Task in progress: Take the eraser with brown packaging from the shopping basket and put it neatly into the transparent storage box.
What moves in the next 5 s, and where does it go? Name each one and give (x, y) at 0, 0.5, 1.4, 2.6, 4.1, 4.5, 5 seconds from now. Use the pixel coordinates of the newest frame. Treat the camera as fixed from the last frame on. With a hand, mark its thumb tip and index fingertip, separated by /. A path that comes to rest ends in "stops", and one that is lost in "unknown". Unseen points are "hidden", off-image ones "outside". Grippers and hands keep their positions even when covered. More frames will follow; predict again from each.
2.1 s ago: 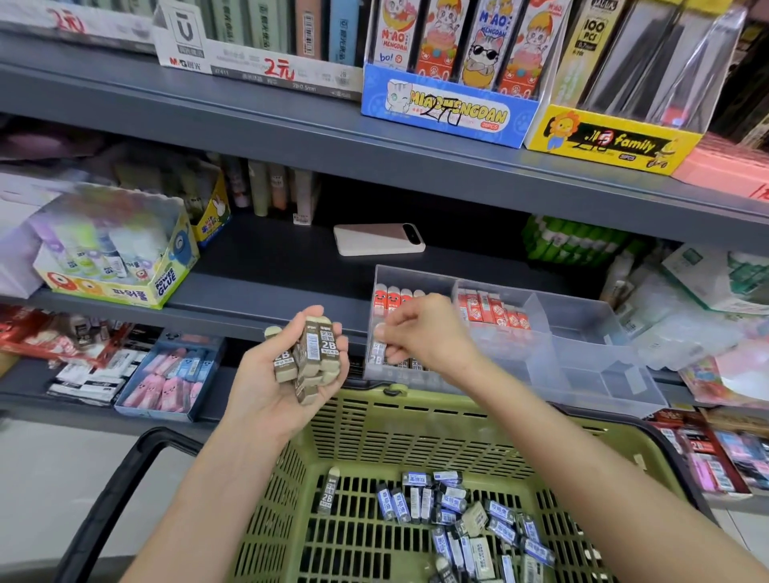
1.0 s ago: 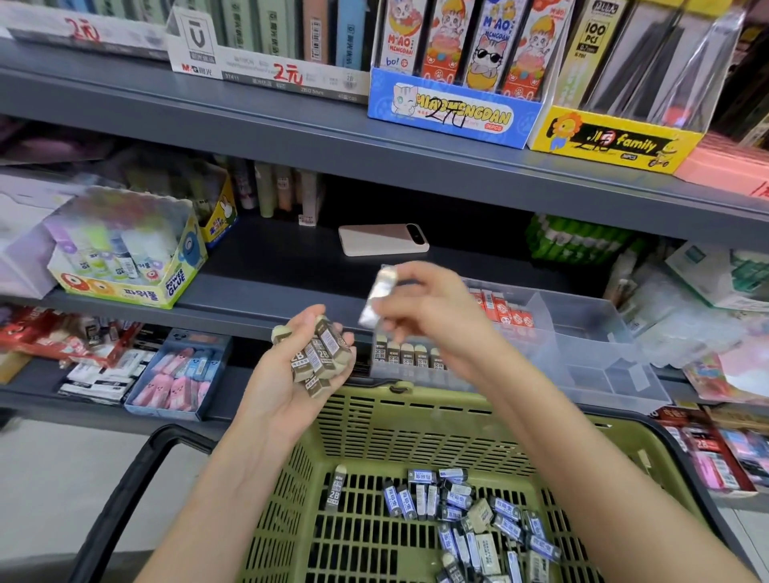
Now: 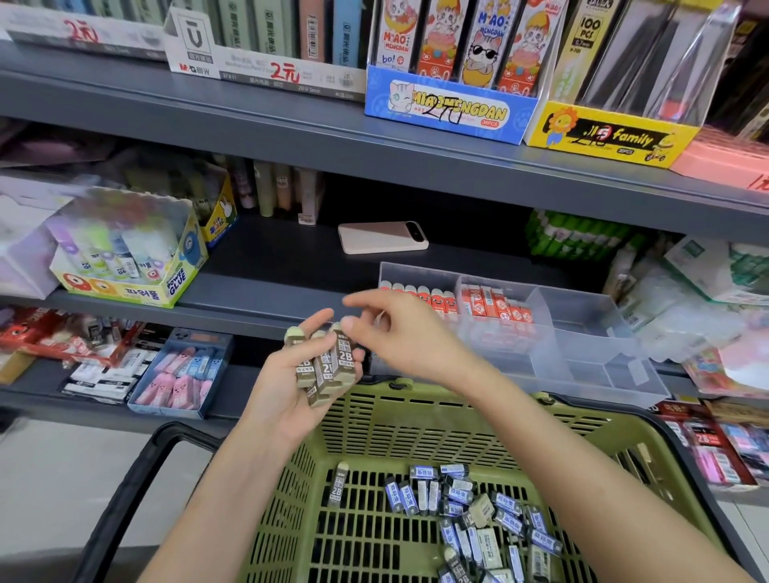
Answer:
brown-sleeved eraser: (344, 350) (426, 325) hidden (409, 349) stops
brown-sleeved eraser: hidden hidden (326, 328) (424, 349) stops
brown-sleeved eraser: hidden hidden hidden hidden (423, 306) (437, 347) (436, 353)
left hand: (341, 339)/(345, 312) (314, 321)/(333, 309) (318, 317)/(334, 301) (319, 330)/(329, 312) (322, 318)/(336, 307) stops
right hand: (341, 320)/(329, 316) (425, 307)/(424, 301) (323, 334)/(327, 326) (435, 329)/(429, 341) (417, 316)/(417, 290) (441, 347)/(448, 343) (415, 300)/(417, 304)

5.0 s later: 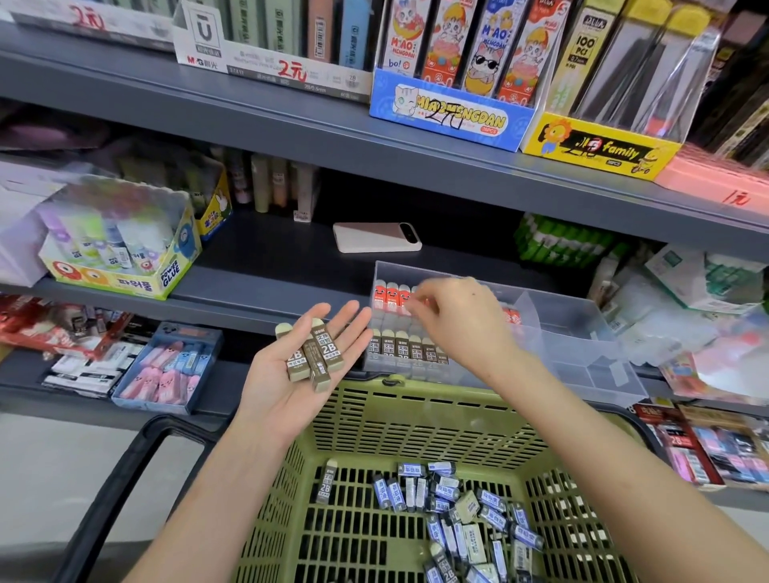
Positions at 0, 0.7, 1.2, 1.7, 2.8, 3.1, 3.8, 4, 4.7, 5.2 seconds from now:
brown-sleeved eraser: (326, 344) (443, 311) (443, 350) (443, 352) hidden hidden hidden hidden hidden hidden
brown-sleeved eraser: hidden (324, 365) (328, 357) (326, 351) hidden hidden (377, 340) stops
brown-sleeved eraser: hidden hidden (292, 354) (293, 354) (335, 338) (355, 346) (390, 340) stops
brown-sleeved eraser: (327, 481) (327, 481) (327, 481) (327, 481) (327, 481) (327, 481) (327, 481) (327, 481) (328, 501) (312, 478)
left hand: (322, 315)/(339, 303) (326, 320)/(346, 303) (333, 323)/(344, 308) (317, 316)/(342, 291) (329, 320)/(338, 311) (358, 332)/(354, 306) (375, 355)/(365, 331) (374, 357)/(365, 328) (286, 488)/(291, 464) (331, 473)/(338, 449)
right hand: (410, 298)/(412, 303) (432, 302)/(437, 284) (435, 333)/(436, 330) (314, 371)/(302, 312) (346, 326)/(346, 316) (348, 348)/(346, 316) (395, 336)/(391, 328) (409, 343)/(403, 330) (354, 496)/(338, 479) outside/(329, 548)

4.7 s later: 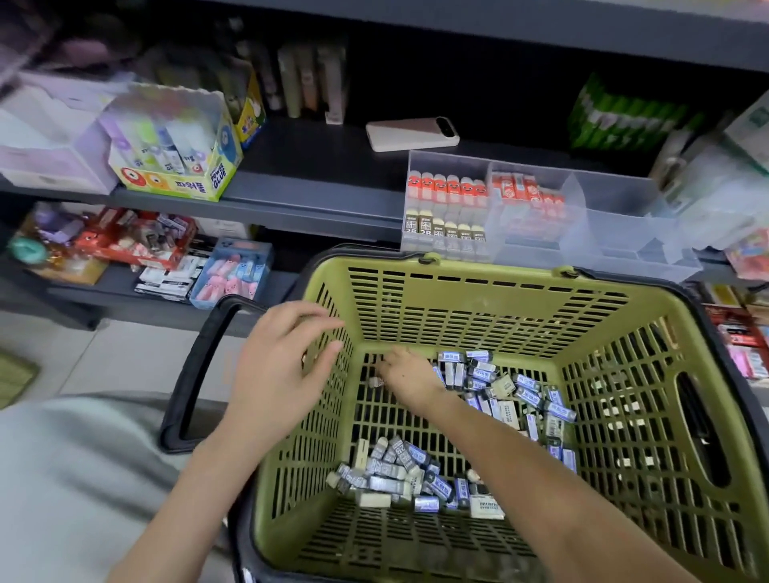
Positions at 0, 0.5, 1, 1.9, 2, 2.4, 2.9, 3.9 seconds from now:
brown-sleeved eraser: (376, 381) (358, 343) (343, 345) hidden hidden hidden hidden hidden
bunch of brown-sleeved erasers: hidden hidden (384, 475) (433, 341) (414, 351) (388, 359) (388, 349) (384, 359)
left hand: (335, 341)/(338, 326) (374, 336)/(379, 320) (355, 327)/(369, 320) (435, 313)/(438, 319) (441, 325)/(427, 316) (419, 334)/(413, 329) (412, 317)/(418, 321) (431, 342)/(414, 332)
right hand: (398, 377)/(384, 365) (378, 435)/(377, 404) (389, 498)/(384, 452) (406, 355)/(407, 340) (401, 374)/(394, 337) (446, 400)/(453, 406) (404, 475)/(395, 450) (420, 437)/(418, 428)

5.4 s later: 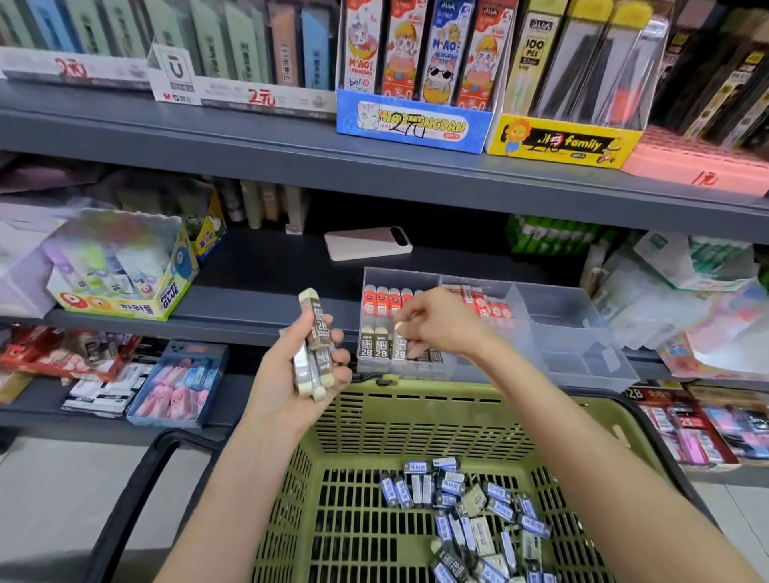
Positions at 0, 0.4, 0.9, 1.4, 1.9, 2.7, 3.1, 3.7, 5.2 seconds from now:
bunch of brown-sleeved erasers: (312, 355) (329, 368) (309, 365) (312, 355) (297, 362) (306, 364) (321, 361) (325, 366) (299, 365)
brown-sleeved eraser: (315, 317) (342, 333) (420, 339) (415, 343) (409, 346) stops
brown-sleeved eraser: hidden hidden hidden (333, 343) (387, 297) (424, 346) stops
brown-sleeved eraser: hidden hidden hidden hidden hidden hidden (342, 350) (438, 294) (438, 350)
left hand: (317, 311)/(336, 321) (357, 331)/(363, 342) (309, 312)/(331, 322) (296, 309)/(324, 307) (282, 311)/(312, 313) (315, 341)/(332, 325) (338, 344)/(336, 321) (341, 343)/(349, 317) (315, 328)/(327, 312)
right hand: (402, 329)/(395, 327) (377, 307)/(372, 304) (411, 327)/(426, 321) (365, 313)/(371, 335) (398, 295)/(399, 309) (422, 336)/(410, 315) (386, 320)/(383, 308) (447, 291)/(451, 287) (395, 283)/(390, 279)

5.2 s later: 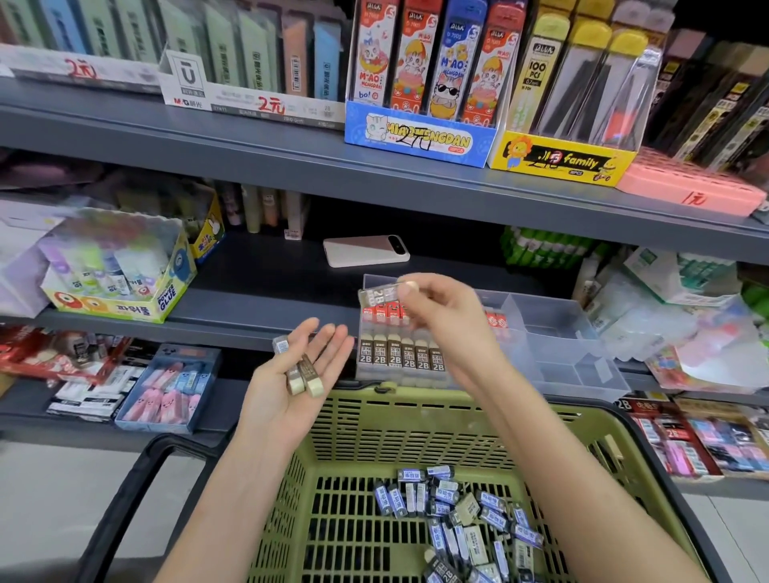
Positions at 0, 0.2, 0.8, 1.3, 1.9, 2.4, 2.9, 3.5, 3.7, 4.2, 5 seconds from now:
bunch of brown-sleeved erasers: (299, 370) (288, 369) (289, 365) (287, 359) hidden hidden hidden hidden hidden hidden hidden
brown-sleeved eraser: (382, 295) (385, 334) (375, 340) (367, 344) stops
brown-sleeved eraser: hidden hidden (298, 365) (398, 325) (383, 347) stops
brown-sleeved eraser: hidden hidden hidden hidden (314, 343) (352, 344) (420, 320) (398, 348) stops
left hand: (316, 333)/(328, 318) (297, 327)/(310, 313) (281, 323)/(308, 315) (310, 332)/(313, 333) (309, 327)/(330, 321) (345, 338)/(352, 346) (363, 358)/(357, 337) (367, 379)/(370, 350) (369, 376)/(371, 348) (364, 402)/(364, 352) (287, 483)/(291, 437)
right hand: (397, 290)/(392, 287) (392, 317)/(387, 321) (346, 325)/(350, 334) (380, 328)/(390, 329) (373, 333)/(387, 346) (348, 350)/(347, 332) (405, 330)/(418, 301) (396, 330)/(399, 312) (399, 336)/(397, 318) (470, 545)/(472, 538) outside

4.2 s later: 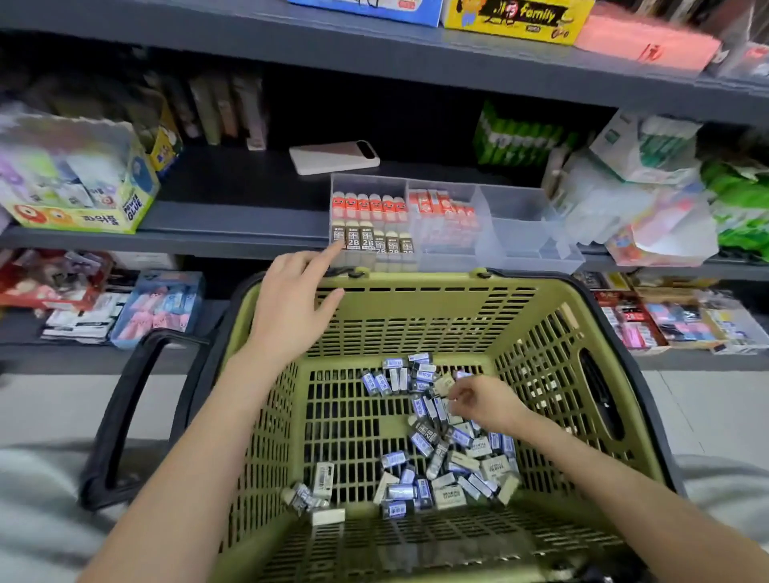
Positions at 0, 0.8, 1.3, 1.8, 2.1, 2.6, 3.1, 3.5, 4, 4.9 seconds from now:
bunch of brown-sleeved erasers: (309, 490) (300, 498) (322, 502) (317, 511) (316, 439) (394, 381) (351, 381) (362, 401) (362, 407) (370, 403)
left hand: (339, 288)/(336, 242) (276, 359)/(275, 322) (274, 356)/(271, 327) (271, 355)/(269, 334) (285, 349)/(285, 331) (413, 370)/(408, 368) (389, 356)/(372, 353) (400, 378)/(389, 375) (397, 384)/(384, 379) (398, 394)/(389, 386)
right hand: (444, 406)/(447, 402) (294, 524)/(308, 506) (319, 501)/(334, 498) (323, 524)/(321, 493) (319, 456)/(321, 457) (420, 384)/(409, 380) (420, 441)/(423, 421) (421, 446)/(427, 436) (406, 462)/(421, 442) (435, 472)/(437, 456)

